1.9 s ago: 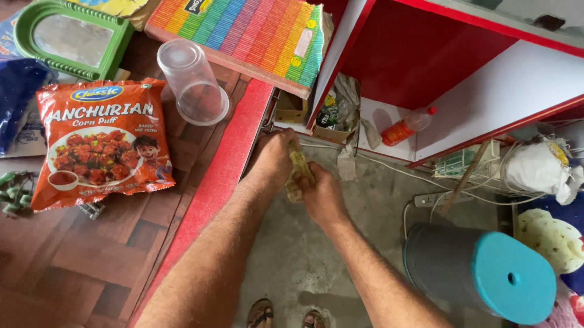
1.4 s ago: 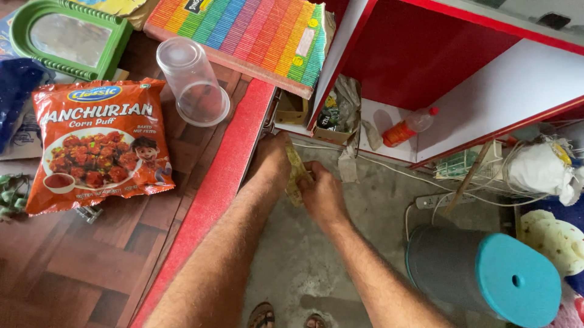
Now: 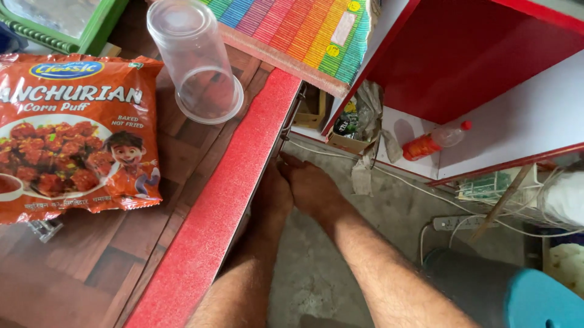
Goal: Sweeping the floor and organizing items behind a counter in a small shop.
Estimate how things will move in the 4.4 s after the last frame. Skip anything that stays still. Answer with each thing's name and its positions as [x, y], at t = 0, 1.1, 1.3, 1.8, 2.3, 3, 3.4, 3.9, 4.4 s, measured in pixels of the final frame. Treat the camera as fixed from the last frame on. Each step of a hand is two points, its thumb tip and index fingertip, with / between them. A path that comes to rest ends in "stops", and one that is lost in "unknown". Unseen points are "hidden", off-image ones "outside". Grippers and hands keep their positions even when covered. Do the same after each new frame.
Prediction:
yellow-green banknotes: hidden hidden hidden hidden hidden [315, 163] [318, 167] [321, 161] [324, 184]
wooden drawer with red front: [284, 141] [290, 136] [296, 139] [306, 144] [322, 147] [351, 160] stops
left hand: [276, 160]/[274, 147] [288, 168]/[290, 167] [292, 176]/[290, 172] [299, 179]/[298, 170] [299, 155]/[293, 149] [310, 174]/[301, 152] [314, 177]/[299, 150] [308, 170]/[295, 147] [304, 170]/[303, 166]
right hand: [287, 180]/[275, 162] [302, 207]/[289, 181] [308, 190]/[297, 180] [311, 197]/[304, 168] [317, 181]/[313, 170] [323, 173]/[326, 168] [320, 179]/[329, 179] [332, 170]/[330, 164] [326, 189]/[330, 185]

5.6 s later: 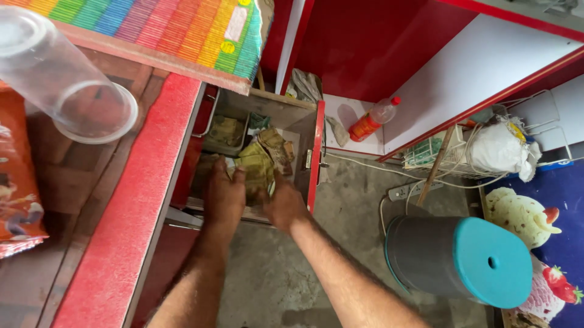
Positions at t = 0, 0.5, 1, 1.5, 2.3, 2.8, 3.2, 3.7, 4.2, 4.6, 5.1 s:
yellow-green banknotes: [255, 175] [244, 176] [230, 178] stops
left hand: [241, 167]/[222, 156] [190, 176]/[196, 154] [29, 203]/outside [116, 270]/[102, 195] [122, 256]/[113, 215] [105, 248]/[92, 214] [97, 252]/[80, 218] [94, 283]/[72, 239] [113, 275]/[109, 248] [86, 291]/[73, 253] outside
right hand: [261, 191]/[276, 170] [209, 169]/[189, 130] [99, 199]/[66, 149] [136, 263]/[123, 204] [144, 230]/[134, 210] [135, 229]/[116, 201] [132, 238]/[109, 200] [121, 241]/[118, 217] [142, 292]/[137, 249] [88, 317]/[82, 276] outside

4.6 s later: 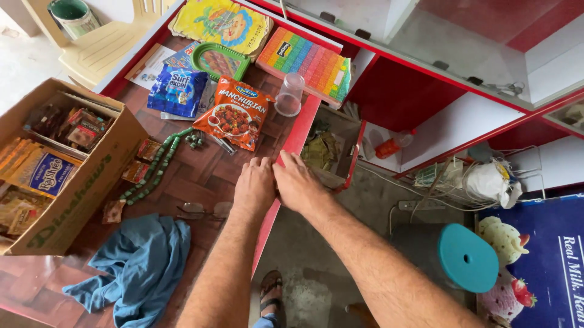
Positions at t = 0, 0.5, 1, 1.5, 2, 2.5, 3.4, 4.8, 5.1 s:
left hand: [271, 179]/[270, 162] [290, 213]/[289, 192] [291, 298]/[290, 267] outside outside outside outside outside outside
right hand: [279, 185]/[278, 170] [301, 226]/[297, 195] [311, 321]/[313, 291] outside outside outside outside outside outside

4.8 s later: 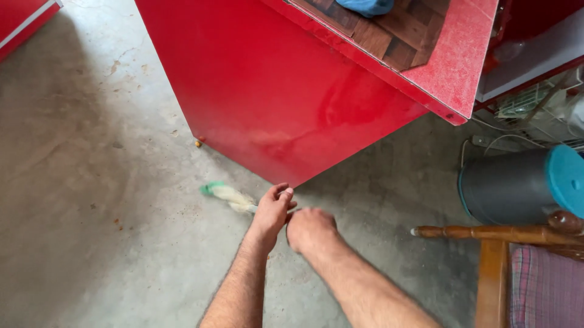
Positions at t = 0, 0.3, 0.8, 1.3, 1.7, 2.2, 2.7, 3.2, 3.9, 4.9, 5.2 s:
green-tipped broom with pale handle: [260, 210] [270, 210] [261, 239] [190, 216] [165, 223] [124, 223] [49, 326] outside outside outside outside
left hand: [290, 190]/[288, 185] [308, 224]/[301, 214] [260, 247]/[262, 244] [216, 250]/[214, 248] [211, 247]/[207, 242] [183, 235]/[182, 233] [129, 260]/[137, 260] [144, 325]/[147, 320] outside outside outside
right hand: [302, 232]/[298, 229] [278, 261]/[282, 263] [219, 276]/[224, 280] [186, 283]/[200, 270] [165, 283]/[179, 272] [167, 276]/[178, 277] [147, 304]/[149, 293] outside outside outside outside

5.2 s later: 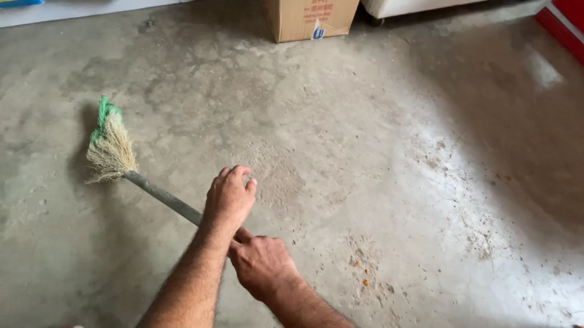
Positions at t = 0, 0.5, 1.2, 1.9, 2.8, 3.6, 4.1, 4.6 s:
green-tipped broom with pale handle: [151, 190] [89, 159] [146, 122] [158, 131] [254, 146] [343, 139] [292, 157] [238, 187]
left hand: [252, 180]/[245, 169] [177, 159]/[166, 146] [133, 144]/[108, 134] [147, 160]/[126, 151] [259, 177]/[243, 158] [283, 192]/[269, 166] [286, 190]/[271, 165] [288, 193]/[272, 168]
right hand: [239, 257]/[231, 243] [195, 228]/[170, 202] [178, 207]/[185, 171] [184, 205]/[199, 180] [293, 210]/[291, 191] [362, 212]/[372, 215] [336, 225]/[341, 203] [310, 254]/[311, 241]

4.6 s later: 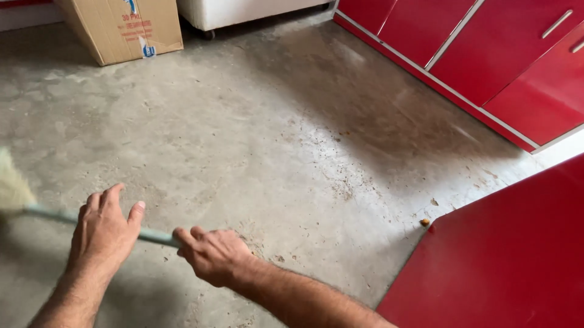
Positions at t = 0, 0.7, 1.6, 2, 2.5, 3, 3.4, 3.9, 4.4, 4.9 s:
green-tipped broom with pale handle: [59, 215] [201, 130] [228, 114] [143, 153] [265, 93] [226, 97] [222, 101] [180, 88] [162, 64] [182, 55]
left hand: [140, 204]/[116, 186] [140, 204]/[117, 183] [166, 187]/[148, 165] [189, 150]/[171, 130] [203, 138]/[185, 118] [199, 129]/[179, 109] [205, 108]/[183, 90] [194, 103]/[176, 88] [196, 96]/[179, 83] [195, 83]/[182, 69]
right hand: [177, 252]/[182, 241] [249, 188]/[258, 195] [258, 173]/[266, 179] [238, 194]/[235, 178] [269, 153]/[281, 147] [249, 157]/[256, 147] [245, 156]/[253, 149] [235, 145]/[239, 135] [215, 121]/[218, 108] [231, 112]/[226, 96]

